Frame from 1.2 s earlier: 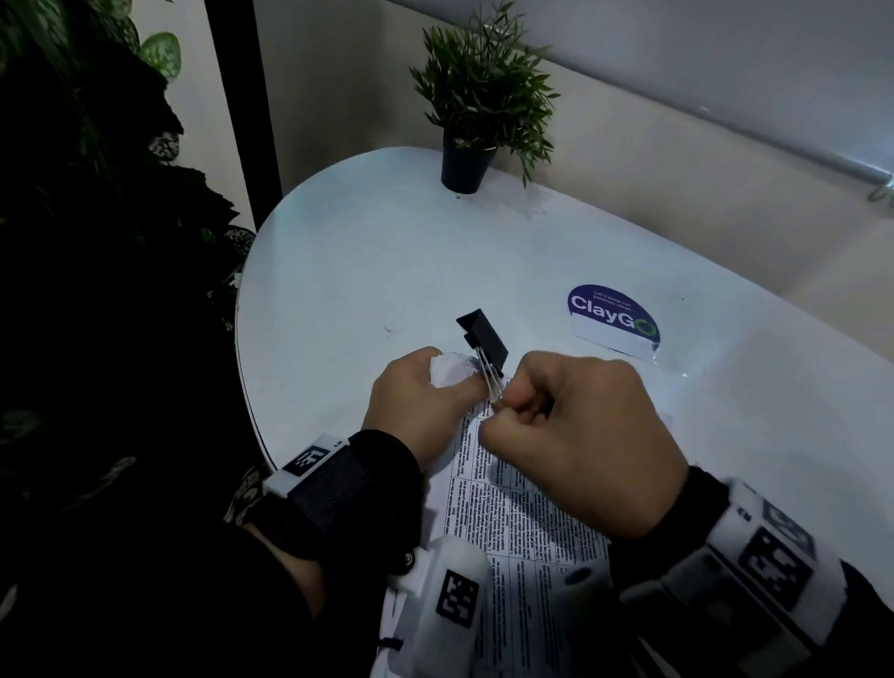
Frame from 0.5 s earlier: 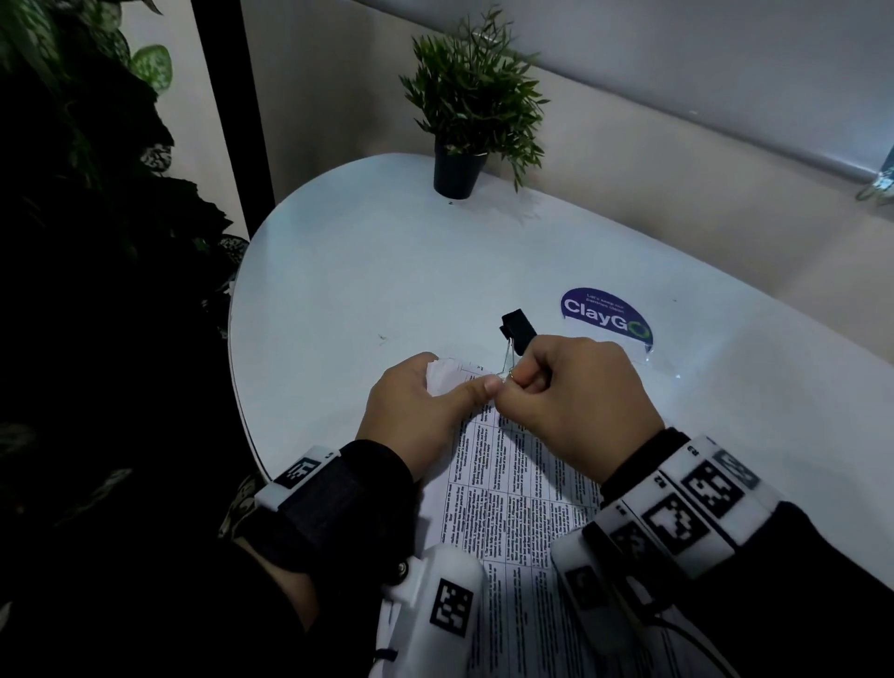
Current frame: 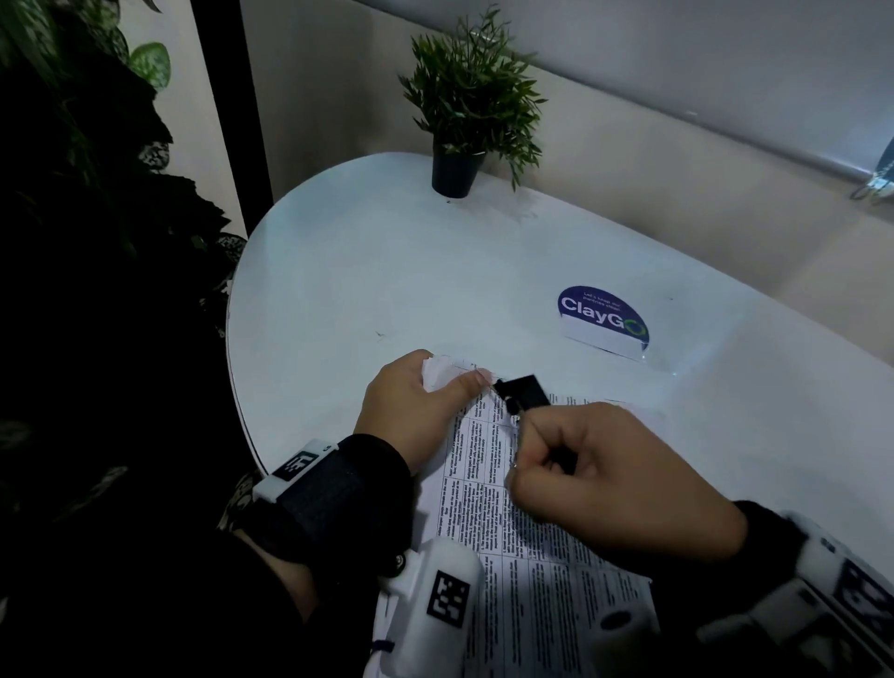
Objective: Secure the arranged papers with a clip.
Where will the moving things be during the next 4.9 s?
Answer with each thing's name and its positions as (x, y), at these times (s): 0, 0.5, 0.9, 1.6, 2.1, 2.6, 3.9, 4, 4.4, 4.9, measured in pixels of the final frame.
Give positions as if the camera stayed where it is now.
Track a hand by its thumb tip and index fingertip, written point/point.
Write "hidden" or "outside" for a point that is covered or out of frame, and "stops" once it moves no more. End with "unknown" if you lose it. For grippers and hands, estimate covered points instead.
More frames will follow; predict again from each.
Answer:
black binder clip: (522, 396) (486, 418) (518, 378) (595, 374) (603, 359) (590, 370) (565, 380) (575, 374) (662, 283) (524, 134)
stack of printed papers: (517, 531) (522, 524) (521, 520) (569, 525) (583, 534) (583, 540) (587, 531) (592, 526) (601, 438) (554, 325)
left hand: (492, 367)/(457, 384) (501, 368)/(461, 388) (496, 373)/(459, 389) (534, 359)/(496, 377) (559, 368)/(518, 380) (563, 367)/(521, 381) (547, 353)/(517, 369) (569, 354)/(527, 352) (563, 403)/(550, 368) (476, 293)/(474, 260)
right hand: (505, 492)/(529, 500) (525, 403)/(525, 414) (545, 384)/(552, 370) (613, 379)/(635, 357) (605, 340)/(619, 321) (567, 343)/(579, 313) (534, 462)/(528, 389) (542, 457)/(532, 388) (619, 348)/(609, 233) (669, 447)/(647, 396)

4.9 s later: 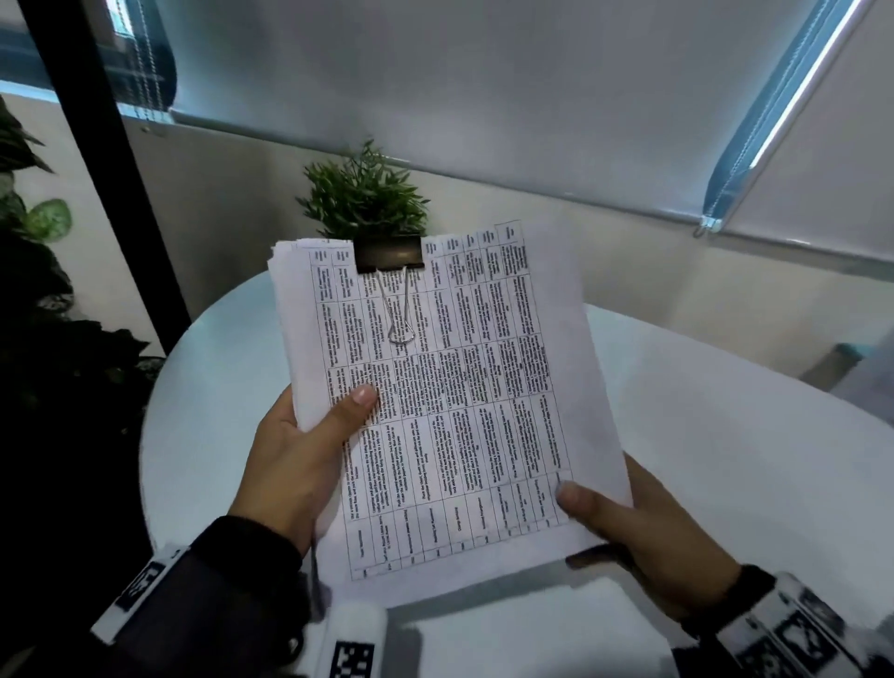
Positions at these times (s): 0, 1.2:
black binder clip: (388, 254) (326, 322)
stack of printed papers: (447, 405) (337, 389)
left hand: (368, 394)/(366, 363) (239, 418)/(230, 389)
right hand: (556, 497)/(542, 450) (399, 428)/(435, 384)

